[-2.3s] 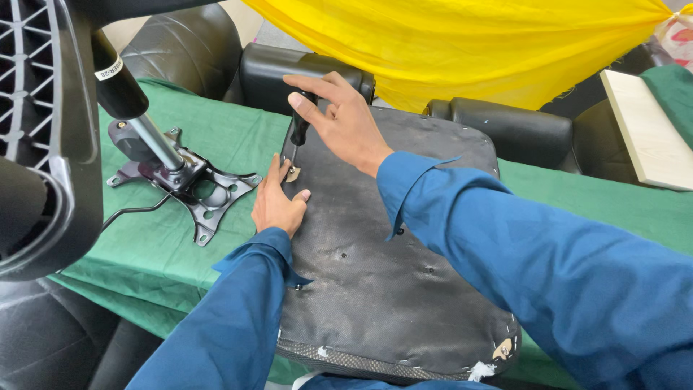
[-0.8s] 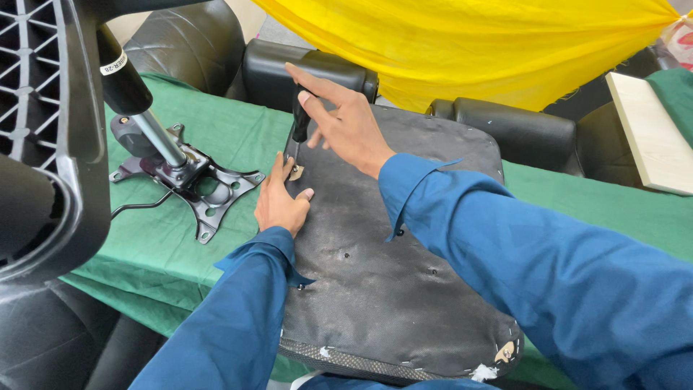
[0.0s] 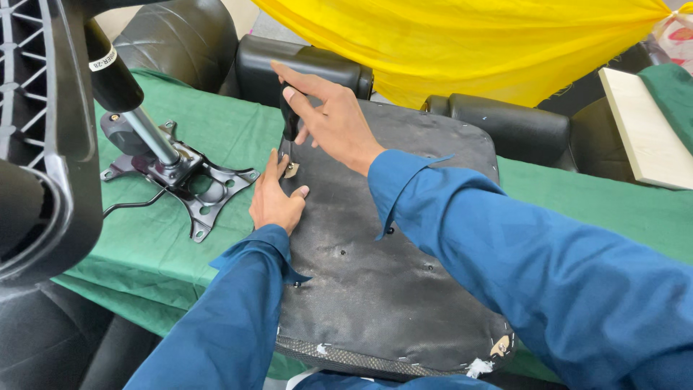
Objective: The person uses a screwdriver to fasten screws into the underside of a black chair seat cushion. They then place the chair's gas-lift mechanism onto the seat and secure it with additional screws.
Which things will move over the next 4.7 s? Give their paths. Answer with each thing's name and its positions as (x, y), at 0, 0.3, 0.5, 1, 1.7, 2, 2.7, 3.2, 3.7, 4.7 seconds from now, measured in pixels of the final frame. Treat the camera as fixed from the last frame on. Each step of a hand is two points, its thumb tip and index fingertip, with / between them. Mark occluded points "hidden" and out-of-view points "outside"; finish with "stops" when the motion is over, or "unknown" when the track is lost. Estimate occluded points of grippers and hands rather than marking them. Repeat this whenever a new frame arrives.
right hand: (290, 100)/(278, 72) (294, 93)/(282, 67) (289, 96)/(278, 76) (287, 96)/(280, 78) (307, 103)/(293, 73) (297, 102)/(288, 75) (296, 103)/(286, 70) (296, 105)/(287, 80) (292, 107)/(286, 79) (297, 102)/(285, 68)

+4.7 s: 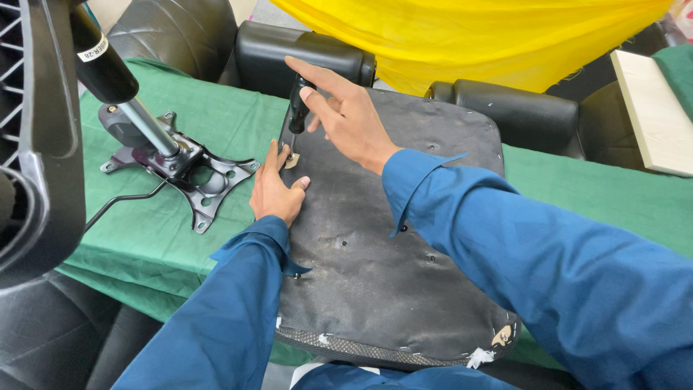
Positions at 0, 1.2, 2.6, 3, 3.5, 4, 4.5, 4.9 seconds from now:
right hand: (299, 93)/(287, 58) (293, 95)/(289, 52) (289, 91)/(277, 61) (299, 87)/(285, 59) (305, 94)/(300, 62) (306, 92)/(298, 67) (298, 97)/(289, 64) (301, 95)/(294, 58)

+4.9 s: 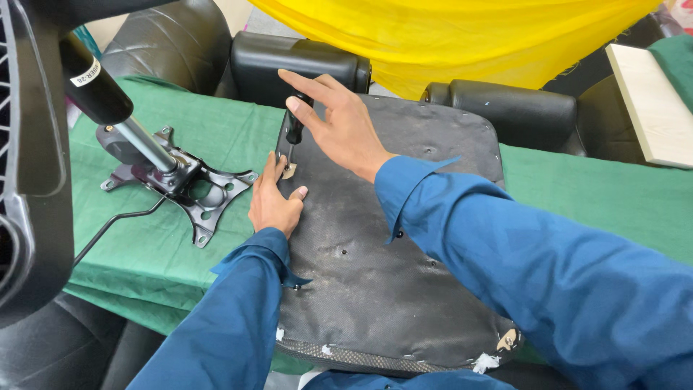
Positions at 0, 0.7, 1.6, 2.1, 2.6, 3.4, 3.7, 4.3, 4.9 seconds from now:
black-handled screwdriver: (293, 129) (293, 131) (404, 146) (559, 208) (552, 231) (559, 223) stops
chair base with gas lift and mounting plate: (102, 99) (102, 99) (102, 99) (102, 99) (102, 99) (85, 81) (81, 79) (47, 0) (319, 1)
left hand: (304, 191)/(269, 150) (304, 190)/(270, 150) (303, 195)/(272, 157) (300, 196)/(272, 158) (294, 195)/(265, 158) (154, 91)/(104, 93) (136, 78)/(111, 97) (120, 28)/(101, 20) (332, 18)/(311, 33)
right hand: (293, 106)/(284, 69) (288, 111)/(280, 74) (429, 120)/(431, 123) (593, 222)/(586, 225) (563, 258)/(576, 256) (330, 174)/(330, 167) (329, 183)/(330, 170) (321, 176)/(349, 141) (350, 180)/(376, 114)

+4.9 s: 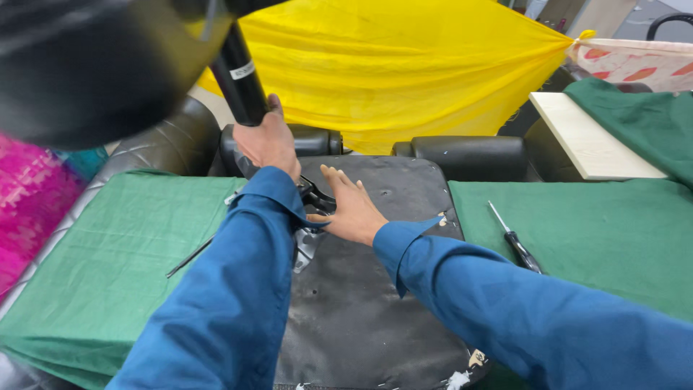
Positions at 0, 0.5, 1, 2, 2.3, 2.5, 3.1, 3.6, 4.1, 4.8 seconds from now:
chair base with gas lift and mounting plate: (244, 92) (339, 106) (358, 111) (376, 125) (370, 128) (376, 126) (375, 130) (375, 127) (370, 119) (362, 128)
left hand: (274, 98)/(260, 109) (366, 122)/(343, 126) (390, 135)/(362, 138) (341, 232)/(298, 194) (334, 263)/(299, 225) (334, 261)/(301, 220) (340, 240)/(324, 228) (336, 232)/(324, 227) (326, 229)/(323, 225) (326, 230)/(321, 226)
right hand: (307, 219)/(324, 163) (346, 201)/(347, 191) (386, 175)/(370, 177) (396, 255)/(406, 211) (395, 261)/(412, 220) (388, 276)/(403, 231) (386, 268)/(382, 251) (386, 263)/(381, 250) (388, 250)/(383, 234) (387, 252)/(406, 209)

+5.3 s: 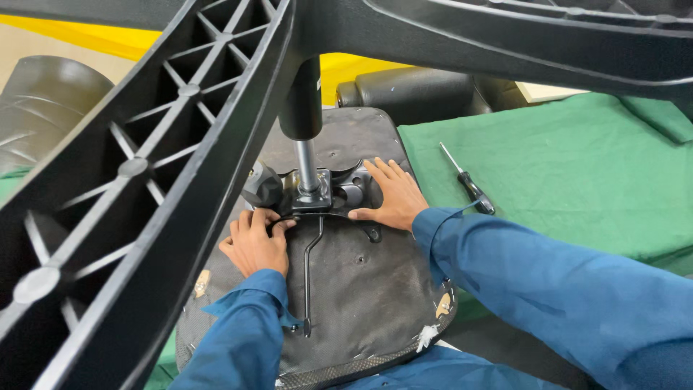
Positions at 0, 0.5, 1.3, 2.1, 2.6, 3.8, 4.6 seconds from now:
chair base with gas lift and mounting plate: (301, 103) (326, 104) (309, 88) (315, 93) (323, 99) (307, 90) (345, 83)
left hand: (285, 221)/(276, 220) (290, 214)/(285, 228) (280, 242)/(263, 231) (304, 207)/(296, 229) (314, 207)/(305, 218) (338, 213)/(308, 215) (310, 214)/(282, 203)
right hand: (352, 217)/(367, 162) (358, 204)/(370, 163) (370, 220)/(375, 207) (346, 173)/(350, 157) (346, 181)/(346, 173) (344, 199)/(355, 184) (349, 213)/(354, 199)

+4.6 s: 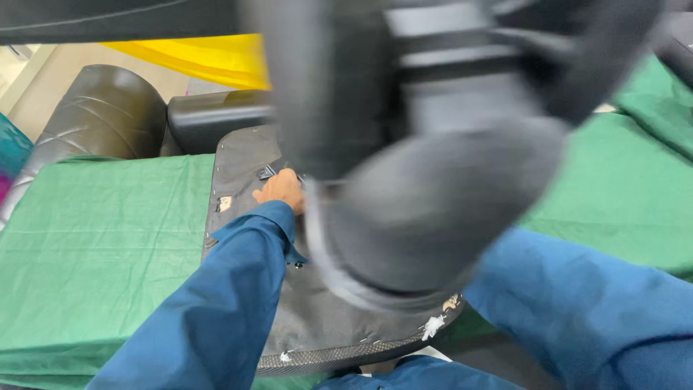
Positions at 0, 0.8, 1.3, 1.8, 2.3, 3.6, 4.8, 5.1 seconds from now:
chair base with gas lift and mounting plate: (363, 81) (308, 86) (310, 84) (316, 87) (317, 87) (322, 92) stops
small metal screw: (453, 225) (453, 225) (453, 225) (453, 225) (453, 225) (453, 225) (457, 207) (418, 187)
left hand: (321, 200)/(296, 189) (293, 195)/(282, 171) (310, 228)/(298, 213) (310, 231)/(301, 215) (309, 224)/(300, 213) (325, 248)/(299, 213) stops
right hand: (357, 201)/(363, 190) (372, 212)/(358, 206) (372, 227)/(361, 214) (374, 235)/(364, 221) (373, 235)/(363, 222) (380, 247)/(374, 232) (456, 208)/(458, 201) (421, 194)/(419, 188)

